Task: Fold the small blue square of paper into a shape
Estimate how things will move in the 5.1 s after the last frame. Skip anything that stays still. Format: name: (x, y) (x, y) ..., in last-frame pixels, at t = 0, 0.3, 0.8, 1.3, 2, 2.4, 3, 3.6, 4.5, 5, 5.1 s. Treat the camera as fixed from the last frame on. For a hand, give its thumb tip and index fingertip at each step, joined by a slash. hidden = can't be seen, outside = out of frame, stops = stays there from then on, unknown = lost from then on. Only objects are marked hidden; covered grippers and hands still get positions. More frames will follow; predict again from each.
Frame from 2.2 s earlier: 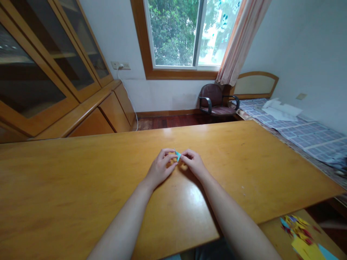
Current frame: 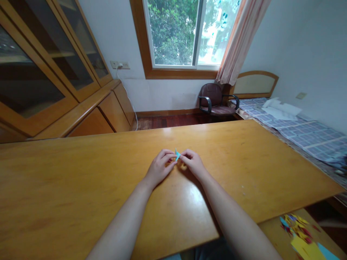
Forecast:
left hand: (175, 162)/(178, 157) (174, 161)/(177, 158) (174, 161)/(176, 157) (173, 160)/(175, 159) (172, 160)/(171, 155) (172, 160)/(173, 157) stops

